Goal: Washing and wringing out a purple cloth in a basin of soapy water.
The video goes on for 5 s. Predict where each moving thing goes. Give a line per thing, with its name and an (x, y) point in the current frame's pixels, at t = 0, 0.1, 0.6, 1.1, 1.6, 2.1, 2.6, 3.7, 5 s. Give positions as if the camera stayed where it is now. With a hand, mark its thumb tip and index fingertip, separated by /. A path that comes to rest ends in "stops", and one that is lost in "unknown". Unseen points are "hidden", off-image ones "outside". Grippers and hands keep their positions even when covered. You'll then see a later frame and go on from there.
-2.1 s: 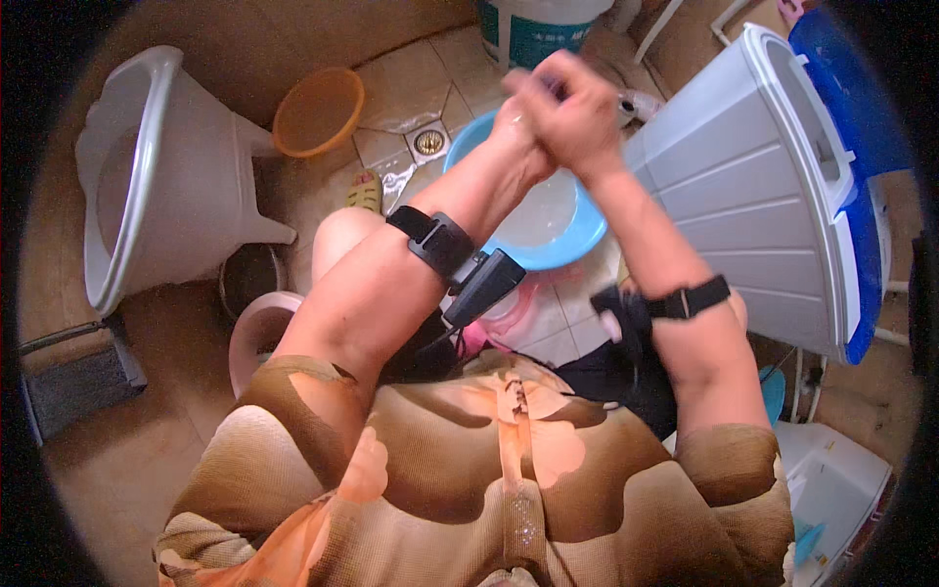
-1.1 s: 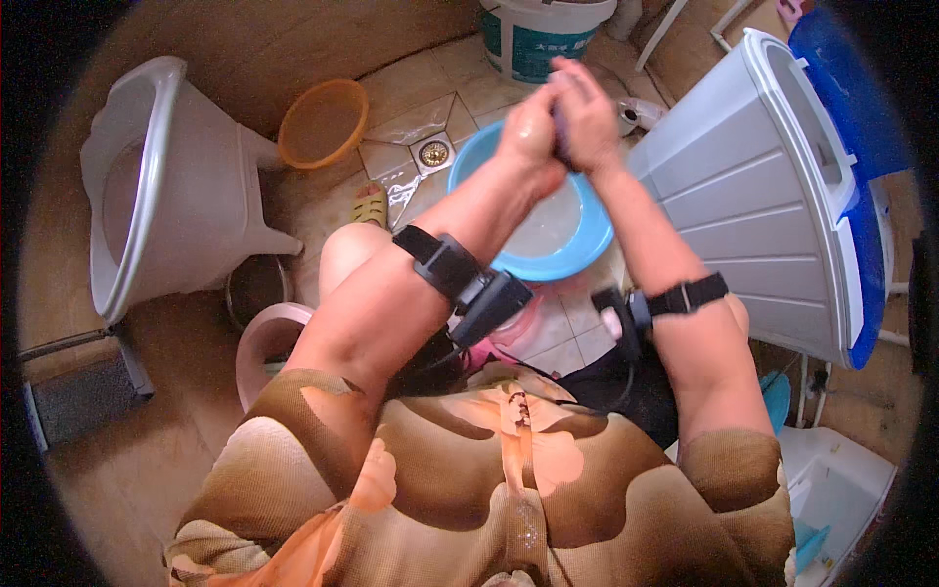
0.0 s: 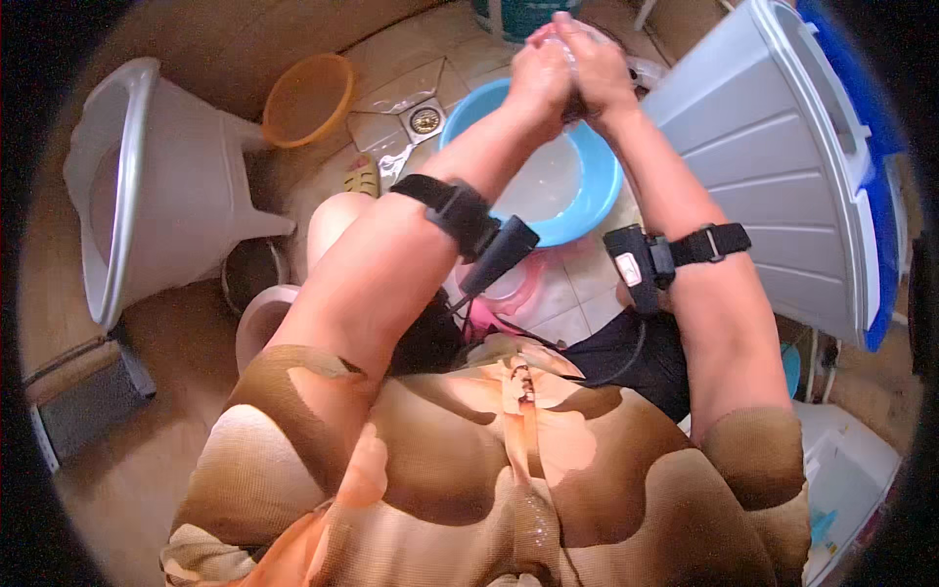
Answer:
purple cloth: (575, 100) (579, 110) (598, 83) (555, 82) (611, 79) (604, 68) (569, 87) (613, 59) (571, 99)
left hand: (566, 38)/(580, 44) (580, 41)/(591, 50) (608, 68)/(591, 59) (499, 3)/(528, 4) (574, 45)/(585, 42) (538, 18)/(566, 37) (495, 24)/outside (513, 34)/(519, 70) (557, 48)/(581, 61)
right hand: (569, 22)/(545, 41) (578, 22)/(555, 38) (632, 29)/(594, 27) (603, 51)/(559, 71) (688, 29)/(669, 28) (718, 28)/(698, 16) (620, 29)/(606, 28) (649, 14)/(619, 6) (601, 47)/(571, 64)

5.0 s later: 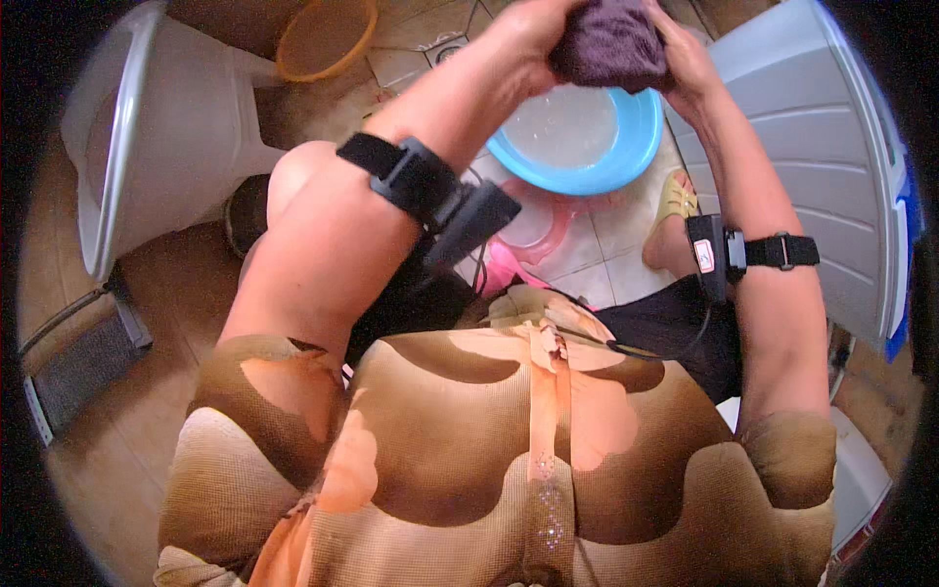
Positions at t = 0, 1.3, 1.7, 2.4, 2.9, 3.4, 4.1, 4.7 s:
purple cloth: (610, 44) (564, 98) (559, 118) (577, 85) (603, 47) (623, 62) (628, 50) (621, 60)
left hand: outside/(624, 8) (440, 7)/(453, 19) (446, 6)/(464, 20) (505, 11)/(492, 36) (595, 12)/(630, 41) (603, 25)/(634, 35) (579, 7)/(615, 32) outside/(626, 27)
right hand: outside/(612, 10) (585, 93)/(579, 87) (560, 135)/(552, 133) (594, 63)/(579, 63) (636, 59)/(619, 56) (654, 34)/(643, 56) (668, 16)/(641, 6) (634, 7)/(600, 27)

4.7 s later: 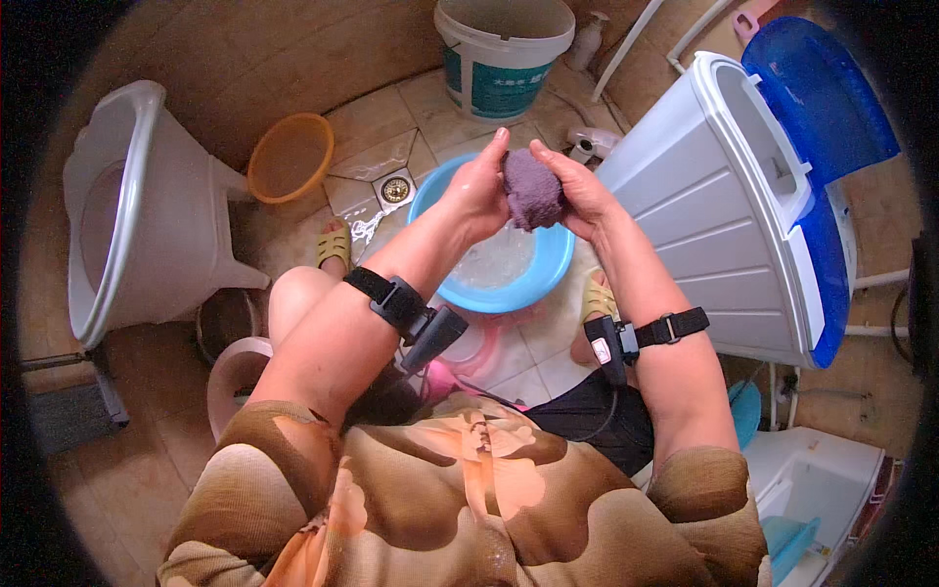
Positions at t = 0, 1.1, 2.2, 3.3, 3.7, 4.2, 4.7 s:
purple cloth: (533, 188) (521, 195) (429, 148) (500, 203) (529, 174) (515, 191) (530, 192)
left hand: (500, 130)/(537, 154) (512, 149)/(532, 155) (450, 136)/(480, 137) (503, 147)/(521, 156) (509, 127)/(548, 144) (501, 129)/(529, 137) (507, 134)/(532, 146)
right hand: (541, 138)/(516, 159) (518, 146)/(531, 151) (421, 154)/(444, 155) (510, 136)/(516, 150) (552, 110)/(542, 134) (500, 124)/(514, 140) (522, 120)/(531, 134)

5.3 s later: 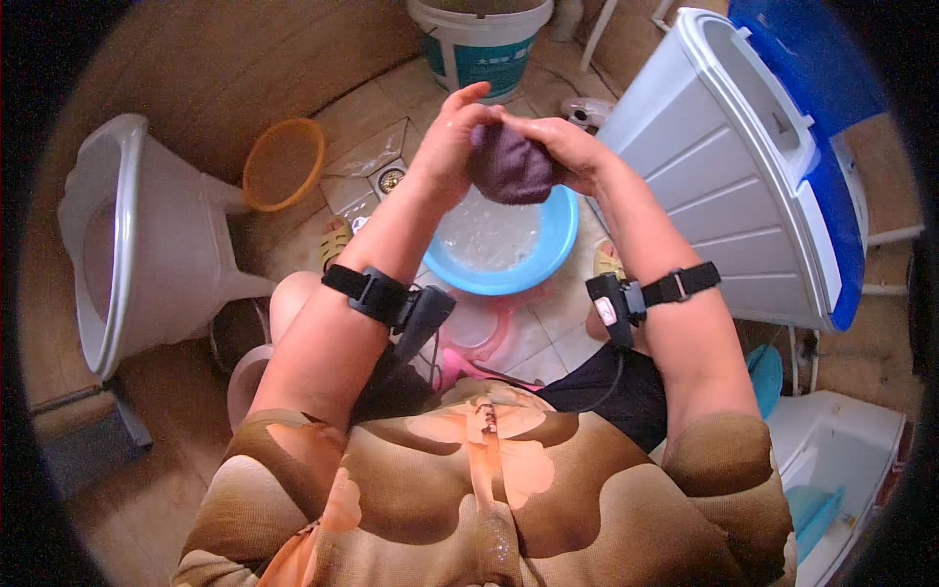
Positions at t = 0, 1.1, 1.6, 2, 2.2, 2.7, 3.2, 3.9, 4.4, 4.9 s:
purple cloth: (511, 161) (508, 134) (508, 141) (503, 155) (510, 150) (527, 139) (475, 155) (442, 158) (433, 171) (418, 144)
light blue wash basin: (499, 223) (499, 223) (499, 223) (499, 223) (499, 223) (499, 223) (499, 223) (502, 217) (501, 184) (499, 184)
left hand: (488, 101)/(490, 87) (491, 97)/(520, 97) (479, 94)/(496, 93) (493, 104)/(512, 108) (500, 101)/(518, 105) (508, 92)/(527, 101) (472, 108)/(486, 104) (429, 111)/(447, 108) (424, 143)/(435, 138) (401, 111)/(414, 108)
right hand: (510, 111)/(492, 131) (474, 113)/(491, 111) (522, 95)/(500, 111) (486, 109)/(498, 110) (490, 97)/(498, 104) (536, 78)/(525, 91) (549, 259)/(542, 248) (542, 279)/(532, 294) (536, 238)/(528, 243) (521, 328)/(523, 310)

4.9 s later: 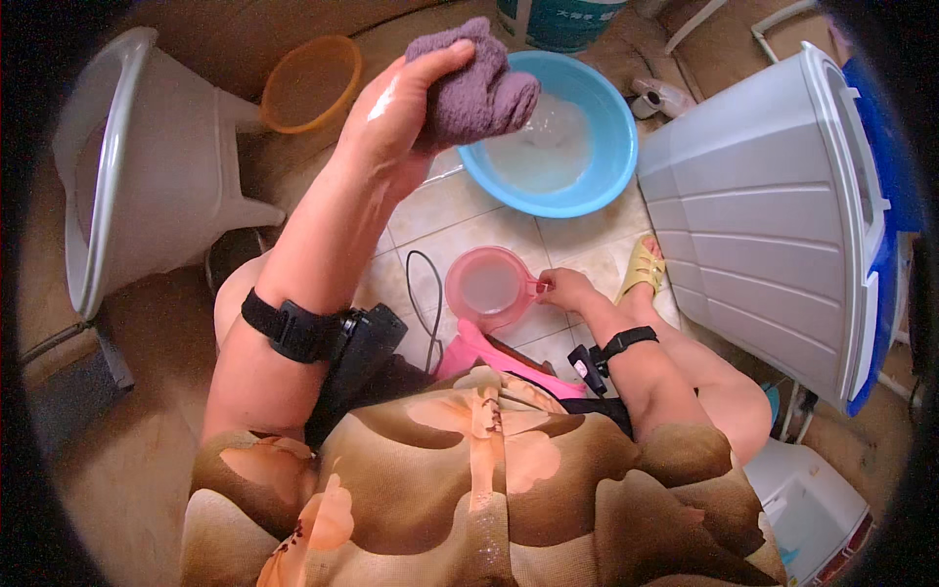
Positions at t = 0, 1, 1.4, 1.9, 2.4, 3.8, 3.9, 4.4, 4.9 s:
purple cloth: (472, 91) (579, 127) (603, 144) (527, 128) (570, 155) hidden hidden hidden hidden
pink plastic water ladle: (491, 288) (458, 217) stops
left hand: (460, 47)/(474, 46) (541, 104)/(551, 75) (532, 67)/(588, 60) (497, 75)/(510, 81) (500, 95)/(529, 127) unknown
right hand: (537, 306)/(541, 287) (639, 104)/(591, 86) (682, 94)/(625, 83) (589, 115)/(565, 113) (624, 127)/(599, 118) unknown

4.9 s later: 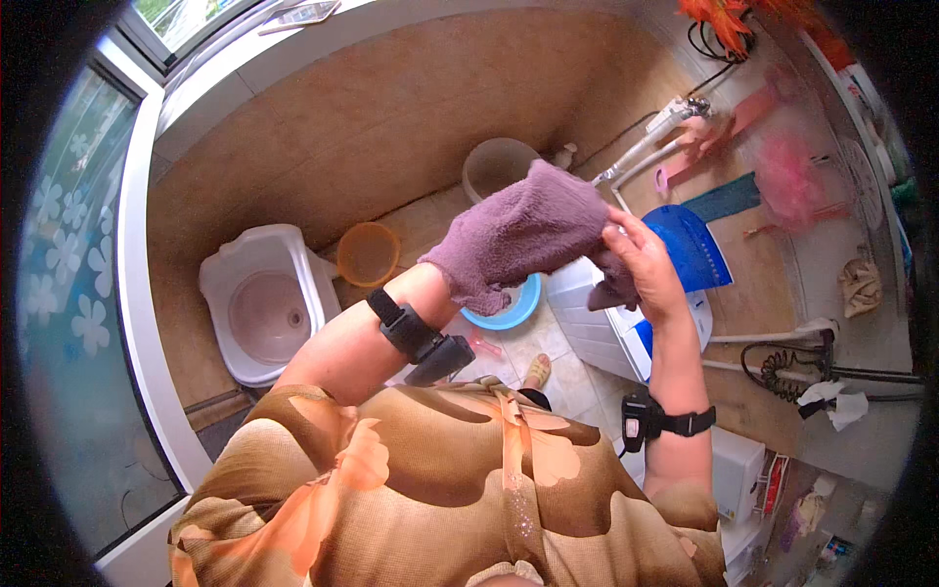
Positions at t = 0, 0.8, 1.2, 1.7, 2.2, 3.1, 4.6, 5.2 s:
purple cloth: (531, 232) (565, 245) (569, 280) (579, 258) (723, 313) (720, 403) (782, 434) (782, 433)
left hand: (555, 242)/(581, 217) (560, 243)/(550, 237) (550, 252)/(571, 259) (616, 271)/(612, 272) (719, 309)/(716, 311) (734, 444)/(741, 440) (779, 451)/(782, 445) (779, 447)/(782, 442)
right hand: (607, 226)/(599, 206) (680, 238)/(664, 192) (652, 248)/(642, 217) (593, 288)/(605, 275) (683, 285)/(680, 274) (741, 416)/(734, 409) (784, 462)/(785, 462) (775, 471)/(773, 470)

